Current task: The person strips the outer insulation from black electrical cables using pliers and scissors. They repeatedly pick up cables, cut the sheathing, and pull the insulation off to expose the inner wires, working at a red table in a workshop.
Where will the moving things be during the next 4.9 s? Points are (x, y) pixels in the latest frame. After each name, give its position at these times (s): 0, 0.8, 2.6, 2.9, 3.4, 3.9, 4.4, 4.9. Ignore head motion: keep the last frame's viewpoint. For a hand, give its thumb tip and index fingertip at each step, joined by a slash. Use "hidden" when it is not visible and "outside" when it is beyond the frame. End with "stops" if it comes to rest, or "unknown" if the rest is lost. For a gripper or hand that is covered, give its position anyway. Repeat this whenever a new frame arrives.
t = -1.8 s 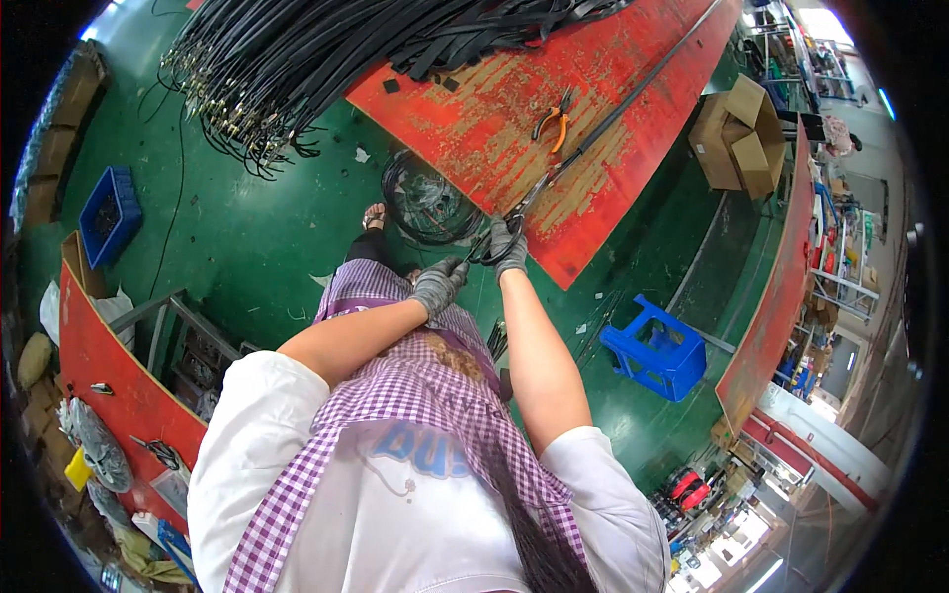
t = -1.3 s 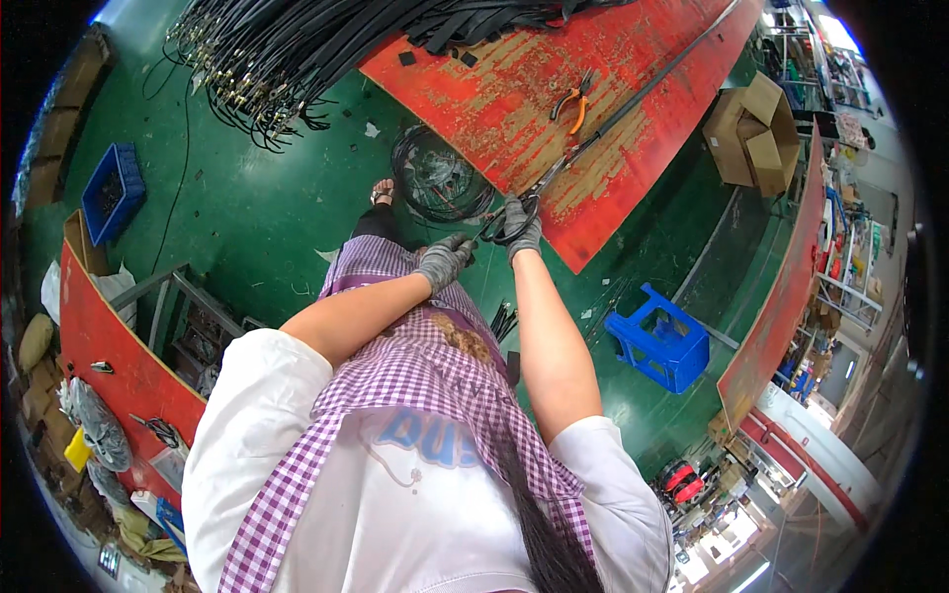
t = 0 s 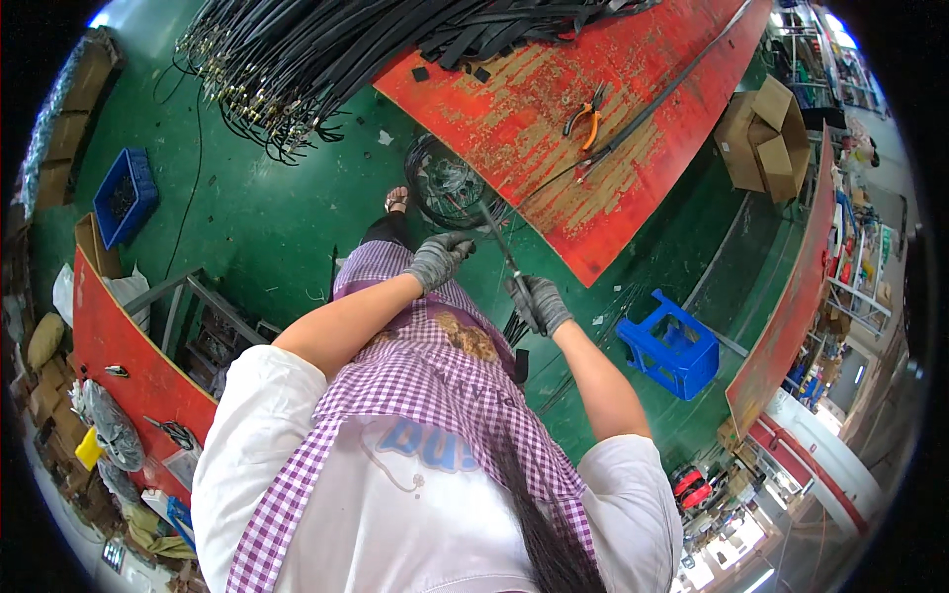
large black scissors: (515, 271) (517, 108) stops
black sleeved cable with brass end: (670, 87) (699, 58) outside outside outside (394, 7) (387, 18) (407, 11)
left hand: (468, 247)/(469, 243) (571, 154)/(571, 148) outside/(392, 10) outside (335, 71)/(336, 61) (320, 93)/(324, 93) (318, 98)/(316, 98) (325, 95)/(320, 96)
right hand: (511, 283)/(511, 287) (504, 235)/(513, 224) (485, 249)/(487, 240) (483, 254)/(486, 245) (479, 225)/(471, 238) (492, 240)/(482, 251) (497, 255)/(490, 262) (491, 271)/(486, 271)

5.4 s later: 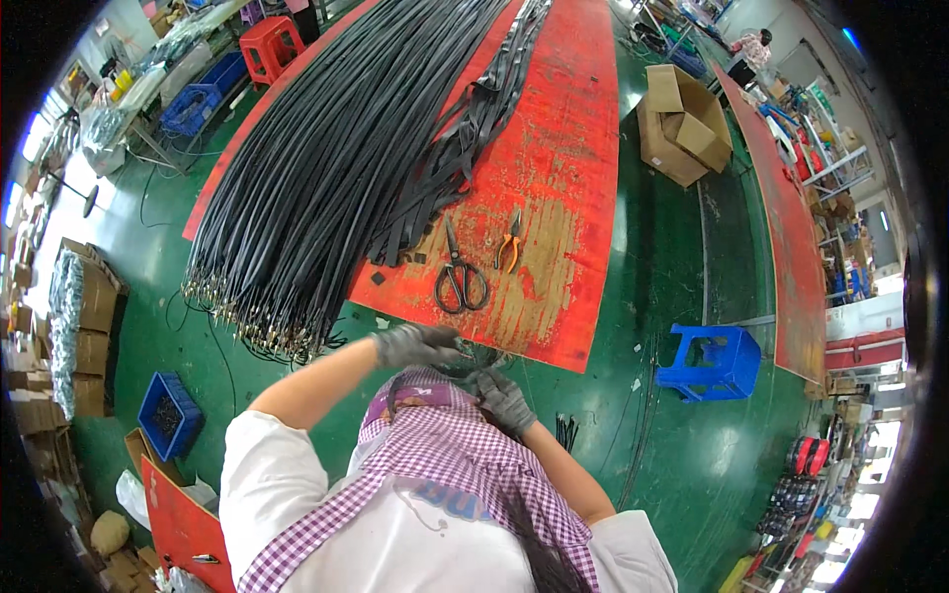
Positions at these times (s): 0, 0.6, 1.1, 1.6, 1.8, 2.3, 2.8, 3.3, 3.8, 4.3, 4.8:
long flat black sleeve: hidden hidden (513, 83) (564, 23) (573, 18) (586, 103) (578, 147) stops
left hand: (442, 351)/(446, 344) (439, 282)/(437, 274) (440, 294)/(435, 291) (438, 292)/(435, 284) (438, 292)/(433, 285) (439, 289)/(434, 283) (435, 284)/(430, 277) (495, 411)/(502, 400) (584, 457)/(581, 452) (590, 436)/(586, 432) (587, 440)/(583, 439)
right hand: (480, 387)/(473, 375) (490, 235)/(491, 240) (493, 134)/(506, 141) (565, 26)/(551, 31) (566, 48)/(561, 58) (553, 262)/(558, 255) (541, 312)/(546, 292) (518, 514)/(516, 515) (526, 530)/(521, 531) (576, 492)/(571, 493) (573, 438)/(573, 438)

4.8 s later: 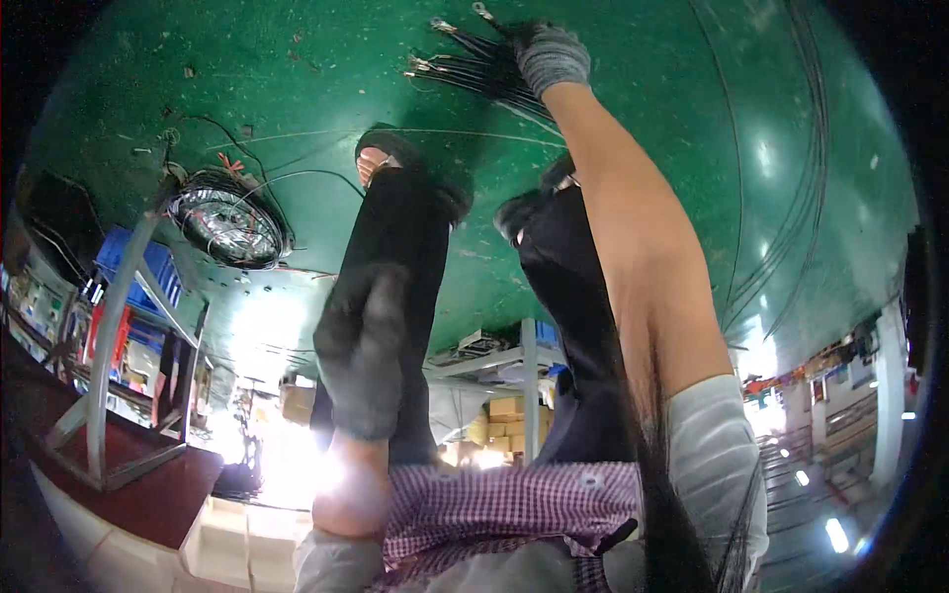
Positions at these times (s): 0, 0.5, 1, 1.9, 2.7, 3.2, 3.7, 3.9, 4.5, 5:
thin black cable with metal terminal: (519, 44) (530, 179) (513, 226) outside outside outside outside outside outside outside
thin metal rod with brass fitting: hidden (709, 11) outside hidden hidden outside hidden outside outside outside
left hand: (391, 288)/(393, 277) (372, 271)/(381, 252) (468, 321)/(477, 294) unknown
right hand: (529, 45)/(534, 38) (426, 285)/(403, 248) outside unknown

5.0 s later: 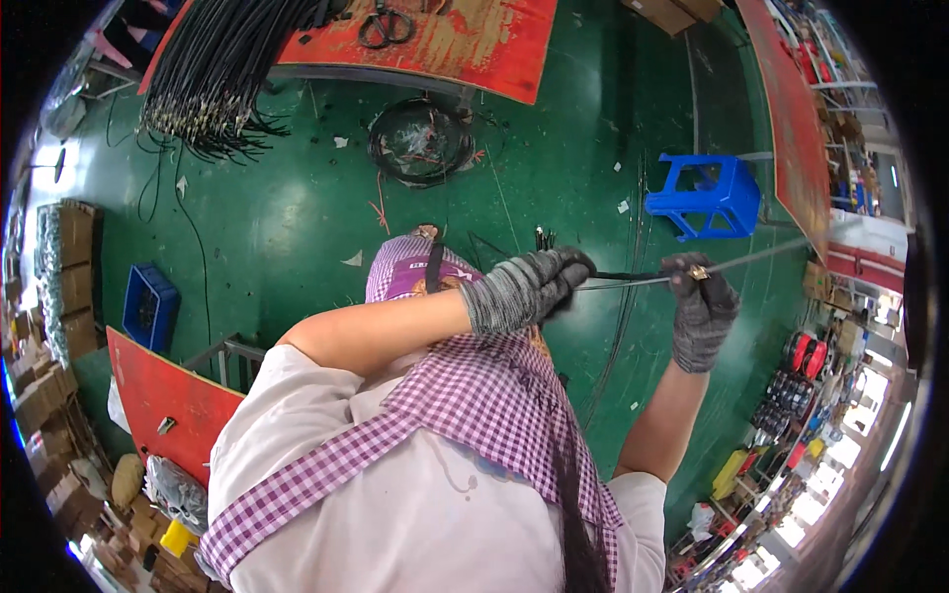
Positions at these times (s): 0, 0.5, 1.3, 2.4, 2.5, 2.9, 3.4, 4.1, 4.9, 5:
thin black cable with metal terminal: (623, 277) (683, 304) (703, 311) (713, 362) (709, 369) (668, 360) (576, 304) (544, 292) (516, 185) (518, 204)
thin metal rod with brass fitting: (698, 273) (719, 298) (729, 314) (746, 352) (740, 358) (699, 333) (650, 232) (465, 130) (547, 138) (552, 145)
left hand: (582, 279)/(587, 276) (661, 298)/(686, 270) (669, 320)/(686, 302) (721, 363)/(712, 356) (717, 368)/(704, 364) (658, 345)/(668, 333) (613, 248)/(614, 245) (432, 153)/(454, 146) (510, 170)/(519, 151) (517, 174)/(526, 162)
right hand: (674, 279)/(688, 261) (700, 309)/(705, 289) (714, 325)/(725, 307) (731, 366)/(735, 341) (729, 371)/(730, 347) (701, 357)/(693, 337) (650, 259)/(644, 238) (458, 141)/(470, 133) (558, 158)/(559, 147) (562, 159)/(558, 152)

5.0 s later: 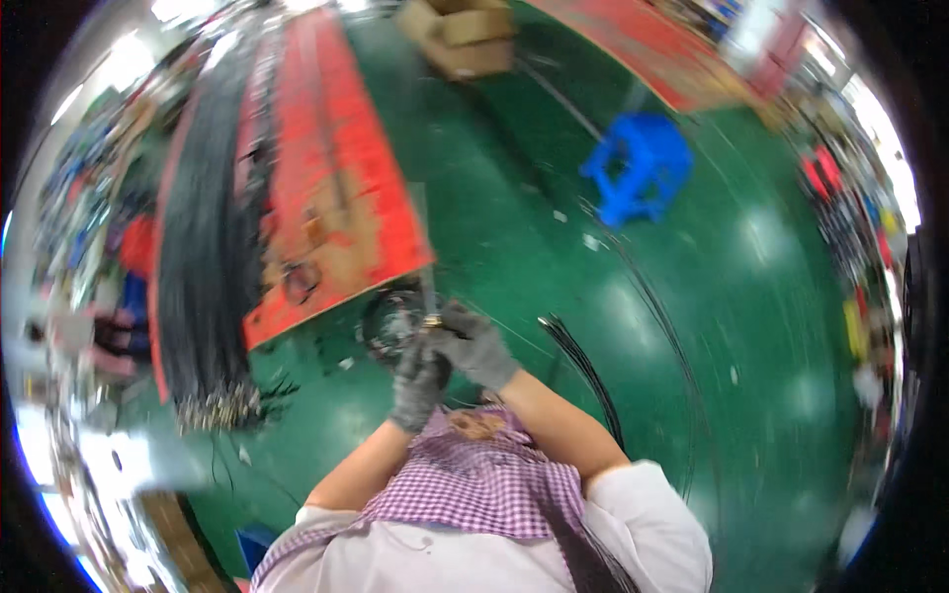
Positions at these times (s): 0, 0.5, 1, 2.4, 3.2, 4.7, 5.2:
thin black cable with metal terminal: (440, 378) (418, 396) (357, 368) (333, 335) (355, 310) (312, 331) (300, 349)
thin metal rod with brass fitting: (432, 320) (381, 333) (328, 317) (316, 288) (344, 256) (320, 299) (315, 318)
pull wire with green cord loop: hidden (341, 241) (341, 241) (319, 273) (341, 257) (331, 247) (314, 270)
left hand: (432, 353)/(434, 337) (390, 354)/(394, 347) (334, 327)/(342, 328) (314, 295)/(331, 297) (346, 266)/(351, 268) (315, 307)/(324, 314) (307, 329)/(315, 336)
right hand: (432, 337)/(430, 330) (423, 345)/(420, 339) (377, 268)/(388, 270) (346, 335)/(344, 324) (353, 243)/(347, 227) (342, 246)/(341, 248) (322, 283)/(325, 281)

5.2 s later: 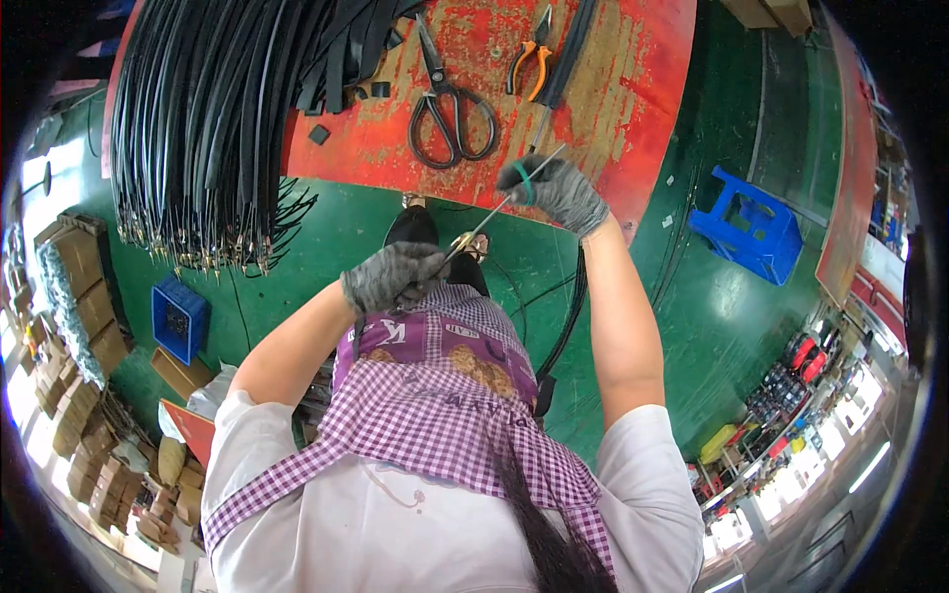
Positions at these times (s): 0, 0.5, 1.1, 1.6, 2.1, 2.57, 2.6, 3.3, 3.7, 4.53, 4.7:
long flat black sleeve: (571, 50) (571, 50) (571, 50) (571, 50) (571, 50) (571, 50) (571, 50) (586, 89) (581, 98) (595, 65) (593, 62)
thin black cable with metal terminal: (415, 282) (494, 218) (550, 292) (558, 338) (556, 337) (567, 335) (567, 337) (559, 369) (551, 368) (530, 349) (538, 330)
thin metal rod with brass fitting: (466, 242) (543, 200) (591, 287) (597, 331) (590, 323) (600, 317) (609, 309) (597, 298) (573, 312) (565, 296) (564, 260)
pull wire with green cord loop: (525, 178) (528, 193) (568, 248) (587, 292) (594, 297) (594, 269) (597, 265) (590, 249) (571, 248) (540, 226) (524, 215)
left hand: (446, 257)/(449, 270) (518, 215)/(520, 219) (563, 297)/(577, 278) (571, 338)/(574, 329) (551, 328)/(565, 321) (535, 356)/(532, 343) (531, 361)/(527, 348) (587, 75)/(593, 88) (610, 74)/(610, 88) (616, 57)/(602, 76) (617, 51)/(600, 72)
right hand: (513, 194)/(507, 174) (529, 222)/(529, 203) (581, 303)/(579, 278) (572, 352)/(578, 312) (580, 348)/(590, 319) (592, 327)/(585, 306) (598, 321)/(587, 302) (601, 321)/(572, 319) (582, 334)/(557, 345) (563, 321)/(549, 331) (565, 281)/(546, 294)

